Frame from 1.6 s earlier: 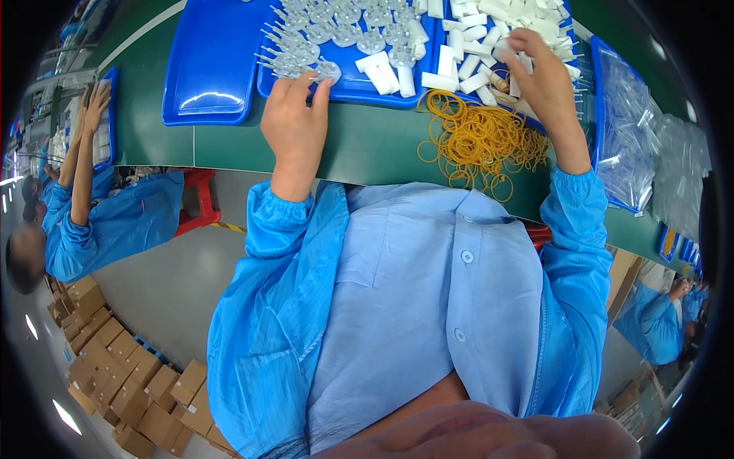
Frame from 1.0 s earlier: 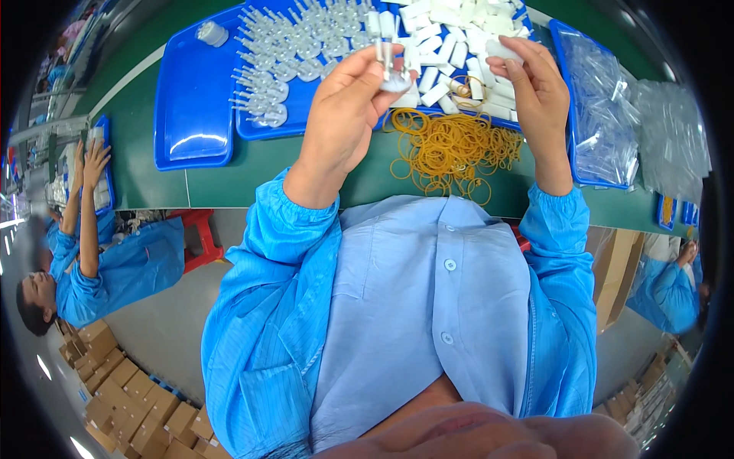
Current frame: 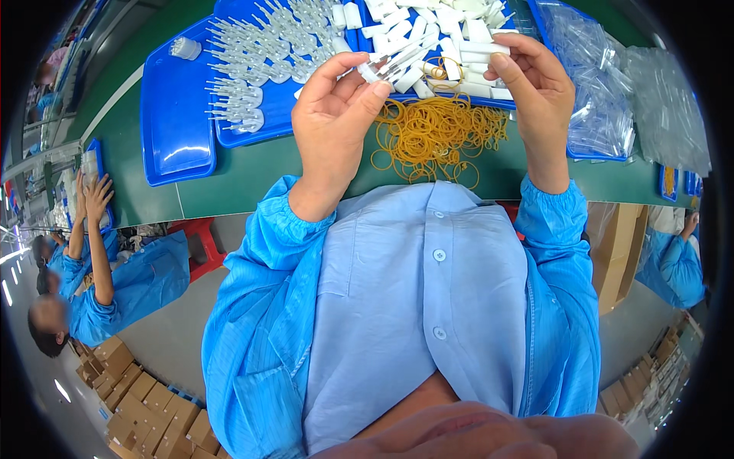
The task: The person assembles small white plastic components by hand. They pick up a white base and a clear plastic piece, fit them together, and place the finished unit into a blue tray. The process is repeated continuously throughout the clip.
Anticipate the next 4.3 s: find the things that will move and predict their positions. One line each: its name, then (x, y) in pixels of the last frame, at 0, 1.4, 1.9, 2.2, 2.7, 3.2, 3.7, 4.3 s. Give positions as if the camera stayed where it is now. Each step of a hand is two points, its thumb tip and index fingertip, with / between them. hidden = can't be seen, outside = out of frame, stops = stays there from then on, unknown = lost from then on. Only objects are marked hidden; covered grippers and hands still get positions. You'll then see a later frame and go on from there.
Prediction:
clear round plastic base with prongs: (374, 71) (403, 82) (404, 88) (359, 74) (329, 67) (380, 76) (390, 79) (401, 81)
small white plastic piece: (484, 52) (441, 82) (432, 88) (389, 68) (358, 63) (415, 77) (429, 79) (434, 85)
small white plastic piece: hidden hidden hidden hidden outside (482, 43) (492, 49) (477, 56)
left hand: (386, 91)/(368, 54) (416, 104)/(403, 62) (415, 110)/(407, 71) (373, 87)/(353, 57) (348, 83)/(323, 56) (395, 98)/(375, 60) (405, 97)/(387, 61) (416, 101)/(397, 64)
right hand: (496, 59)/(496, 36) (475, 89)/(458, 67) (462, 91)/(449, 78) (463, 20)/(458, 6) (421, 4)/outside (505, 48)/(489, 27) (506, 60)/(494, 38) (493, 63)/(482, 51)

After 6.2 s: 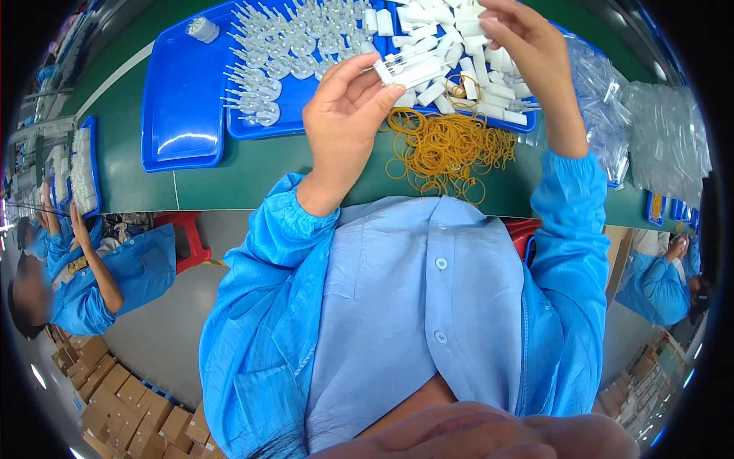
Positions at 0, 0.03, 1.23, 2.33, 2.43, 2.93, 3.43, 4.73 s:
clear round plastic base with prongs: (387, 72) (392, 74) (437, 93) (373, 73) (392, 80) (438, 96) (445, 99) (440, 93)
small white plastic piece: (470, 26) (482, 31) (471, 95) (405, 71) (424, 79) (466, 98) (471, 106) (479, 100)
small white plastic piece: hidden hidden hidden (467, 37) (479, 50) (511, 85) (501, 89) (482, 86)
left hand: (398, 94)/(379, 57) (403, 96)/(384, 58) (442, 112)/(443, 77) (393, 95)/(371, 63) (408, 101)/(388, 66) (443, 114)/(442, 78) (442, 116)/(447, 81) (444, 111)/(444, 75)
right hand: (483, 28)/(481, 17) (493, 35)/(489, 24) (502, 98)/(489, 83) (478, 41)/(465, 30) (497, 55)/(484, 42) (535, 89)/(524, 75) (517, 97)/(516, 74) (517, 91)/(509, 73)

